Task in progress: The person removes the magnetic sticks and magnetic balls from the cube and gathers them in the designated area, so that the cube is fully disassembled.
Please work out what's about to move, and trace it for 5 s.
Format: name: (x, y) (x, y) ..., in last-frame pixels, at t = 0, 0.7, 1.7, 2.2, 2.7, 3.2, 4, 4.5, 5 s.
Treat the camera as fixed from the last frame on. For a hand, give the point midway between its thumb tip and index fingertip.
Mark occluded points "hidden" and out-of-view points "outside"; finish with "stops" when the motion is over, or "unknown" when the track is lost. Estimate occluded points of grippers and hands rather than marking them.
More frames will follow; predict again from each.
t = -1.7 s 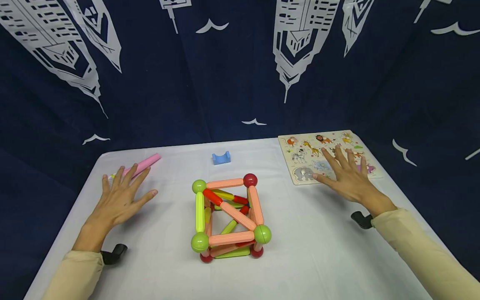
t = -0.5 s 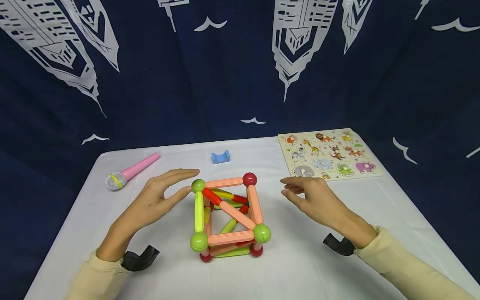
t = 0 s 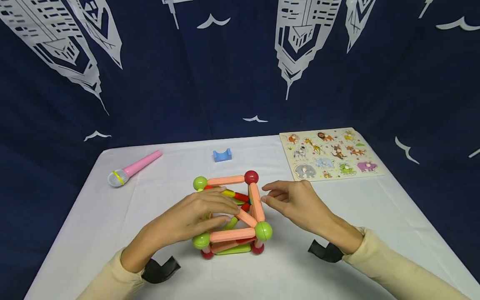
long peach magnetic stick: (257, 202) (257, 202) (257, 205) (259, 204) (259, 202) (257, 201) (287, 205) (283, 200) (283, 198)
left hand: (240, 218) (223, 238) (212, 246) stops
right hand: (268, 196) (263, 189) (260, 190) (259, 192) (265, 209) (263, 209) (301, 205) (297, 198) (271, 223)

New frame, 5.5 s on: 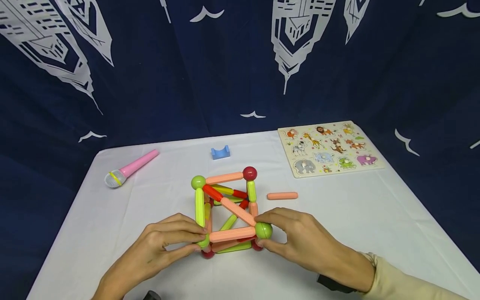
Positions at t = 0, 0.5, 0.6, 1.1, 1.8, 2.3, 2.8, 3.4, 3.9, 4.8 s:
green magnetic ball: (263, 230) (263, 230) (263, 230) (264, 232) (265, 231) (266, 228) (266, 229) (263, 231) (263, 222) (282, 178)
right hand: (262, 234) (260, 235) (260, 235) (259, 235) (256, 234) (256, 234) (263, 235) (256, 236) (253, 226) (283, 179)

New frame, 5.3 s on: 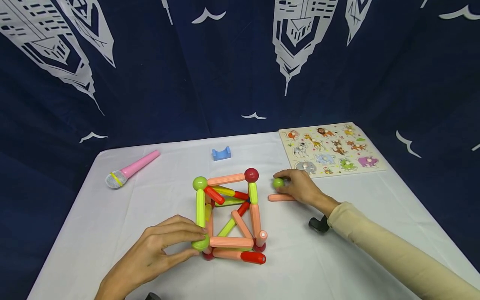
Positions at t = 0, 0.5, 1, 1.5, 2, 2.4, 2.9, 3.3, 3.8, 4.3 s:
long peach magnetic stick: (231, 242) (231, 242) (230, 242) (228, 241) (236, 230) (289, 183) stops
short red magnetic stick: (253, 257) (253, 257) (253, 257) (253, 257) (253, 257) (253, 257) (253, 257) (253, 257) (253, 257) (240, 259)
left hand: (207, 250) (207, 251) (206, 250) (206, 248) (205, 248) (207, 250) (204, 250) (206, 256) (246, 277) (243, 257)
right hand: (281, 183) (278, 171) (229, 243) (229, 246) (239, 232) (288, 183) (292, 176) (293, 171) (266, 219) (255, 270)

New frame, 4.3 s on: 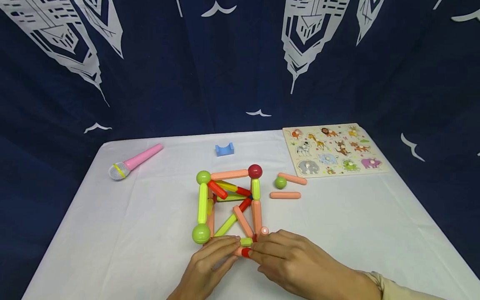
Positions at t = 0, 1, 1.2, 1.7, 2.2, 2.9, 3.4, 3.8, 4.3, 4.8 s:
short red magnetic stick: (248, 253) (291, 209) (320, 183) stops
long peach magnetic stick: (235, 251) (237, 250) (237, 250) (236, 250) (237, 249) (226, 248) (225, 247) (225, 247) (227, 248) (223, 247)
left hand: (245, 252) (245, 252) (244, 252) (243, 251) (244, 252) (217, 245) (214, 242) (212, 241) (215, 241) (217, 240)
right hand: (257, 266) (301, 211) (328, 185) (328, 183) (264, 234) (243, 256) (240, 254) (241, 252) (242, 255) (234, 248)

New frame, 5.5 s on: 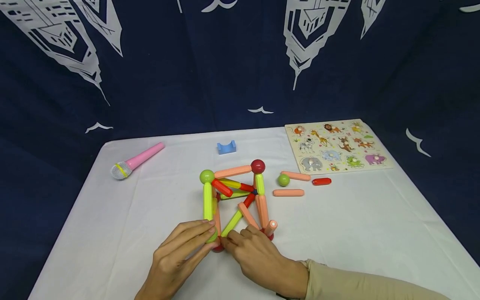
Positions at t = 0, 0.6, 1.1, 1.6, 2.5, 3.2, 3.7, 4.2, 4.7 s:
long peach magnetic stick: (248, 238) (285, 221) (292, 203) (295, 200) stops
long peach magnetic stick: (271, 228) (271, 228) (271, 228) (271, 228) (274, 225) (295, 211) (296, 207) stops
left hand: (220, 241) (222, 240) (220, 241) (220, 241) (220, 242) (220, 241) (220, 242) (220, 240) (198, 183)
right hand: (233, 244) (277, 222) (291, 203) (285, 204) (273, 231) (304, 212) (305, 207) stops

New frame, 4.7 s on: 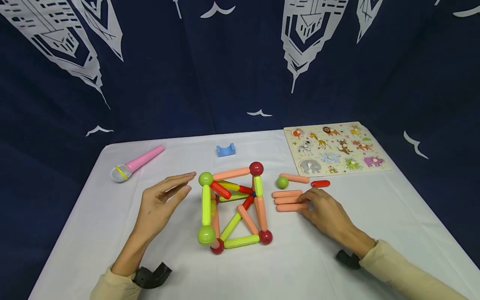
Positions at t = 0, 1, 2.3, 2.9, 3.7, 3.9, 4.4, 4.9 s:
magnetic stick-and-ball cube: (233, 209) (232, 209) (235, 208) (236, 208) (232, 208) (230, 209) (232, 224) (232, 223)
long peach magnetic stick: (292, 208) (306, 206) stops
short red magnetic stick: (221, 190) (222, 189) (325, 194) stops
left hand: (197, 185) (212, 177) (212, 178) (211, 178) (201, 191) (197, 206) (212, 256) (228, 252)
right hand: (303, 207) (227, 195) (333, 197) (306, 213) (273, 222) (272, 213) (259, 199) (274, 225)

